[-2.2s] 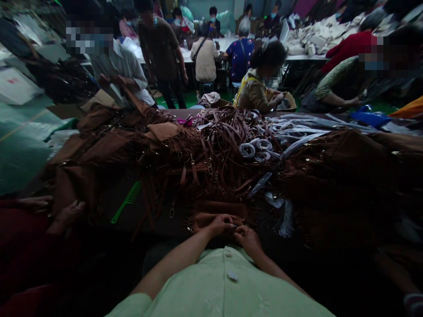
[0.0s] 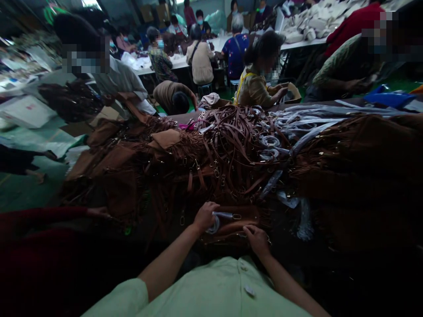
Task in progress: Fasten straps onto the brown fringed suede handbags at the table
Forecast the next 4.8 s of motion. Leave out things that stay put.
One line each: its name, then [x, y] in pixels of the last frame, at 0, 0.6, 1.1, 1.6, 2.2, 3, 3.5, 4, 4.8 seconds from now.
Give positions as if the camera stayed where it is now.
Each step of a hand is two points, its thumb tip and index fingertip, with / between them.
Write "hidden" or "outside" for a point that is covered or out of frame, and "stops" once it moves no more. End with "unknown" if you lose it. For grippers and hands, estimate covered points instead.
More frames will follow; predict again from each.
coiled strap in white wrapping: [212, 223] [210, 225] [203, 223] [205, 220] [213, 224] stops
left hand: [215, 216]/[222, 209] [220, 217]/[226, 215] [222, 224]/[224, 221] [227, 218]/[229, 219] [238, 225]/[241, 223] [242, 225]/[241, 226] [243, 223]/[244, 223] [246, 225]/[248, 225] [248, 227]/[247, 222]
right hand: [246, 228]/[243, 229] [245, 229]/[243, 230] [244, 229]/[242, 230] [243, 229]/[242, 230] [245, 228]/[243, 230] [244, 230]/[242, 231] [250, 226]/[247, 229] [257, 217]/[257, 215] [248, 226]/[248, 224]

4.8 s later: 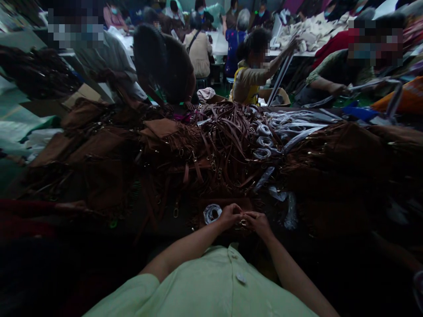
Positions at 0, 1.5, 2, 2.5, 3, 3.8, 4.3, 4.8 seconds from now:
brown fringed suede handbag: [229, 214] [229, 216] [226, 216] [224, 217] [226, 216] [226, 216] [220, 216] [220, 216]
coiled strap in white wrapping: [212, 214] [212, 214] [219, 220] [231, 233] [231, 231] [224, 236] hidden hidden
left hand: [243, 217]/[241, 212] [237, 221]/[238, 216] [219, 214]/[217, 212] [216, 229]/[219, 224] [223, 216]/[226, 214] [215, 215]/[215, 214] [213, 221]/[213, 221] [199, 224]/[201, 232]
right hand: [244, 216]/[242, 215] [240, 222]/[238, 223] [228, 217]/[230, 214] [239, 223]/[236, 217] [242, 221]/[240, 220] [234, 226]/[231, 224] unknown

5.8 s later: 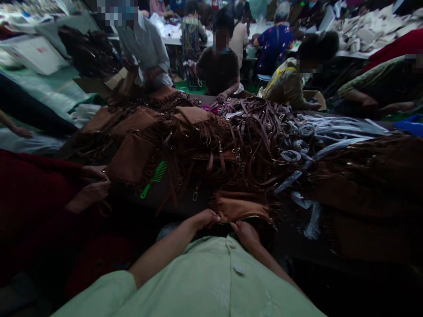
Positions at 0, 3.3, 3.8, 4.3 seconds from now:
brown fringed suede handbag: [243, 211] [230, 165] [248, 185] [247, 195]
left hand: [222, 218]/[217, 224] [231, 181]/[228, 181] [237, 212]/[236, 210] [245, 213]/[241, 214]
right hand: [233, 224]/[237, 232] [257, 173]/[254, 173] [260, 169]/[261, 170] [270, 205]/[272, 206]

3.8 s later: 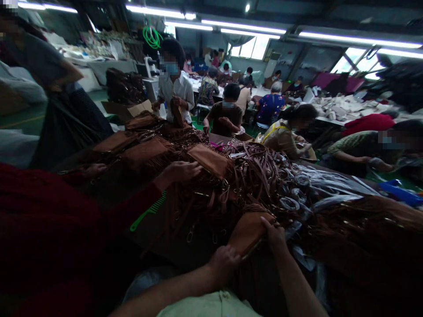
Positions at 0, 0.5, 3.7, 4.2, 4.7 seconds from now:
brown fringed suede handbag: [250, 232] [249, 245] [238, 248] stops
left hand: [237, 265]/[236, 262] [246, 269]/[241, 269] unknown
right hand: [263, 217]/[264, 217] [273, 261]/[275, 263] [268, 263]/[264, 262] [268, 258]/[264, 260] [269, 260]/[264, 258]

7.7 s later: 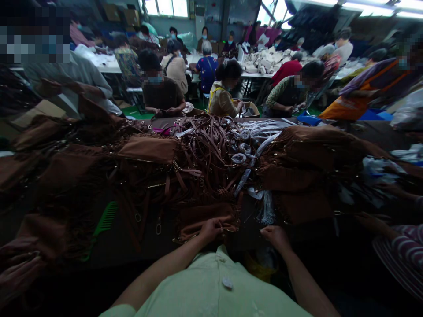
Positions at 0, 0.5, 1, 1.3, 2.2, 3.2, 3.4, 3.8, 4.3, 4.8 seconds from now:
coiled strap in white wrapping: [239, 158] [239, 158] [239, 158] [239, 158] [239, 158] [246, 150] [244, 156] [243, 143] [204, 225] [208, 226]
right hand: [263, 230]/[263, 232] [249, 216]/[250, 218] [247, 204]/[247, 206] [228, 233]/[226, 237] [223, 233]/[219, 230] [225, 228]/[221, 231] [224, 228]/[221, 231] [224, 226]/[221, 230] stops

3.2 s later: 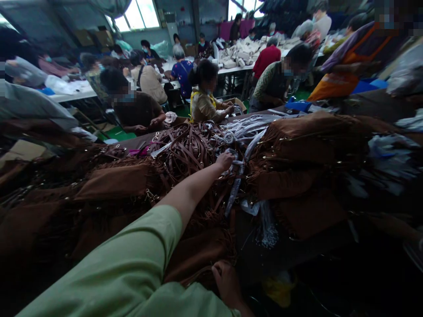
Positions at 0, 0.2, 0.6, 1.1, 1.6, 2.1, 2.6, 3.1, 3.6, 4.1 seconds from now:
brown fringed suede handbag: [198, 257] [201, 254] [196, 259] [198, 258] [197, 259] [196, 260] [195, 262] [194, 254] [190, 262] [195, 261]
coiled strap in white wrapping: [230, 158] [230, 165] [220, 155] [191, 266] [195, 266] [196, 271] [194, 276] [197, 274] [196, 271] [200, 270]
left hand: [229, 165]/[234, 163] [229, 167]/[233, 167] [216, 152]/[215, 146] [181, 265]/[179, 261] [194, 262]/[196, 252] [195, 264]/[201, 254] [195, 268]/[202, 259] [207, 258]/[207, 255] [207, 253]/[210, 252] [208, 250]/[210, 248]
right hand: [216, 267]/[213, 271] [216, 266]/[212, 270] [215, 265]/[212, 270] [212, 266]/[211, 269] [210, 266]/[209, 268] [209, 267]/[208, 269] [209, 263]/[208, 263] [207, 262]/[206, 267] [209, 261]/[208, 258] [215, 246]/[217, 242]

